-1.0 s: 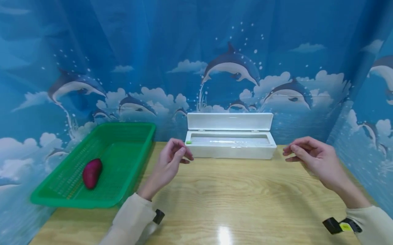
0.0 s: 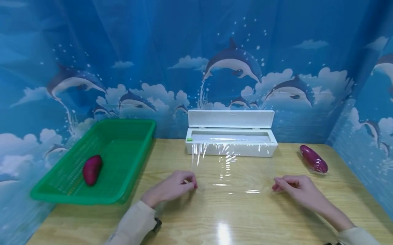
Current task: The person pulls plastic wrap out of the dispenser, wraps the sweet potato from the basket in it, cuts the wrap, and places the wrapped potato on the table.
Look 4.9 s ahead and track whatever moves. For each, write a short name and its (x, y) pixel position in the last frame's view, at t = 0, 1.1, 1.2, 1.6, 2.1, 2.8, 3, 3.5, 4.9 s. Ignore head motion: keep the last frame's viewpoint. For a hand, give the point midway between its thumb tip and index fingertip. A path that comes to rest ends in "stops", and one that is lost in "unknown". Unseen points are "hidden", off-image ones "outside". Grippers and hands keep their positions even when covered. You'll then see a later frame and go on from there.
purple sweet potato: (92, 169) (92, 169) (92, 169) (92, 169) (92, 169) (92, 169) (92, 169) (92, 169) (102, 167)
left hand: (195, 187) (197, 198) (196, 200) (196, 198) (179, 190) (143, 157) (137, 154) (110, 154) (102, 170)
right hand: (276, 183) (273, 198) (272, 199) (273, 194) (262, 180) (263, 186) stops

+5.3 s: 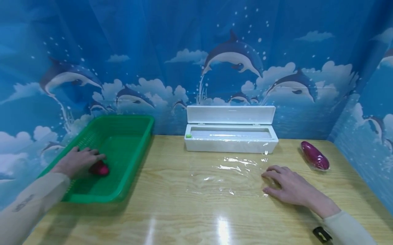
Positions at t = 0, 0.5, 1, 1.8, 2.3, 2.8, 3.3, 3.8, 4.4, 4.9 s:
purple sweet potato: (98, 167) (104, 161) (109, 147) (123, 143) (140, 142) (156, 143) (178, 147) (195, 151) (219, 160) (231, 163)
left hand: (99, 169) (106, 163) (111, 147) (128, 141) (142, 143) (158, 144) (179, 149) (196, 153) (221, 161) (233, 163)

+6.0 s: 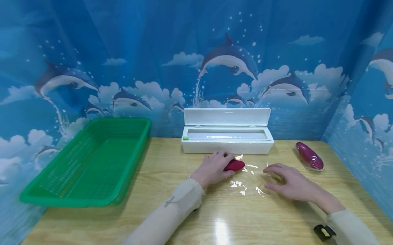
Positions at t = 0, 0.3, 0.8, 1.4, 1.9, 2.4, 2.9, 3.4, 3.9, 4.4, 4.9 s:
clear plastic wrap sheet: (235, 178) (235, 178) (231, 179) (230, 177) (230, 172) (230, 167) (228, 164) (228, 162) (232, 162) stops
left hand: (235, 166) (233, 164) (196, 188) (189, 193) (188, 179) (190, 163) (191, 155) (189, 153) (218, 158) (225, 162) (223, 162)
right hand: (263, 179) (268, 186) (271, 198) (272, 192) (271, 183) (269, 168) (269, 160) (265, 159) (266, 158) (269, 156) (250, 163)

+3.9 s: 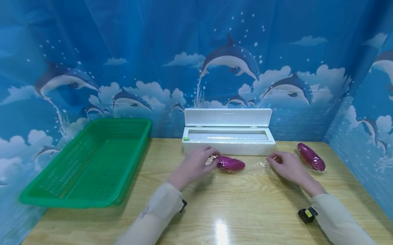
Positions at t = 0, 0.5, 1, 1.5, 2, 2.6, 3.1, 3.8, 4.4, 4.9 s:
purple sweet potato: (229, 163) (231, 161) (231, 160) (230, 159) (229, 157) (226, 160) (217, 159) stops
clear plastic wrap sheet: (234, 164) (235, 163) (235, 162) (231, 159) (229, 157) (227, 159) (225, 159) (210, 158) stops
left hand: (219, 159) (226, 163) (224, 163) (225, 159) (225, 157) (222, 160) (207, 152) (186, 138) stops
right hand: (267, 160) (270, 157) (251, 164) (238, 163) (234, 157) (236, 157) (243, 157) (205, 137) (188, 137) (185, 139)

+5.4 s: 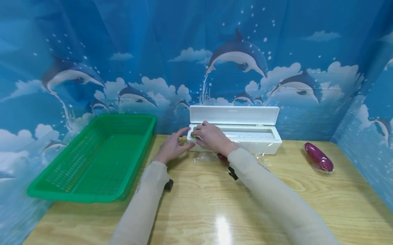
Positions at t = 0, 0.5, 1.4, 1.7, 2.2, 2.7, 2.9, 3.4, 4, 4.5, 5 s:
small green slide cutter: (193, 135) (196, 136) (218, 138) (227, 138) (232, 138) (248, 138) (256, 139) (259, 139) (270, 139) stops
right hand: (192, 138) (195, 138) (217, 139) (227, 140) (230, 141) (247, 140) (255, 141) (259, 141) (270, 142) stops

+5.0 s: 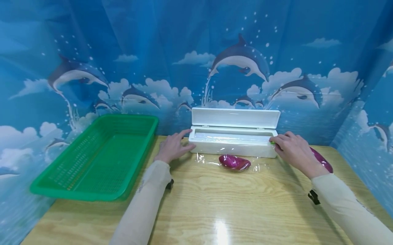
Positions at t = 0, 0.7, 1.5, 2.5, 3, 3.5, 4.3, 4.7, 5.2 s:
clear plastic wrap sheet: (233, 159) (233, 159) (233, 159) (233, 159) (234, 156) (234, 156) (241, 164) (243, 163) (241, 161)
left hand: (193, 137) (193, 137) (193, 137) (194, 137) (202, 139) (205, 143) (238, 161) (235, 162) (235, 164)
right hand: (272, 145) (273, 145) (273, 145) (276, 146) (263, 147) (264, 150) (267, 168) (267, 178) (256, 170)

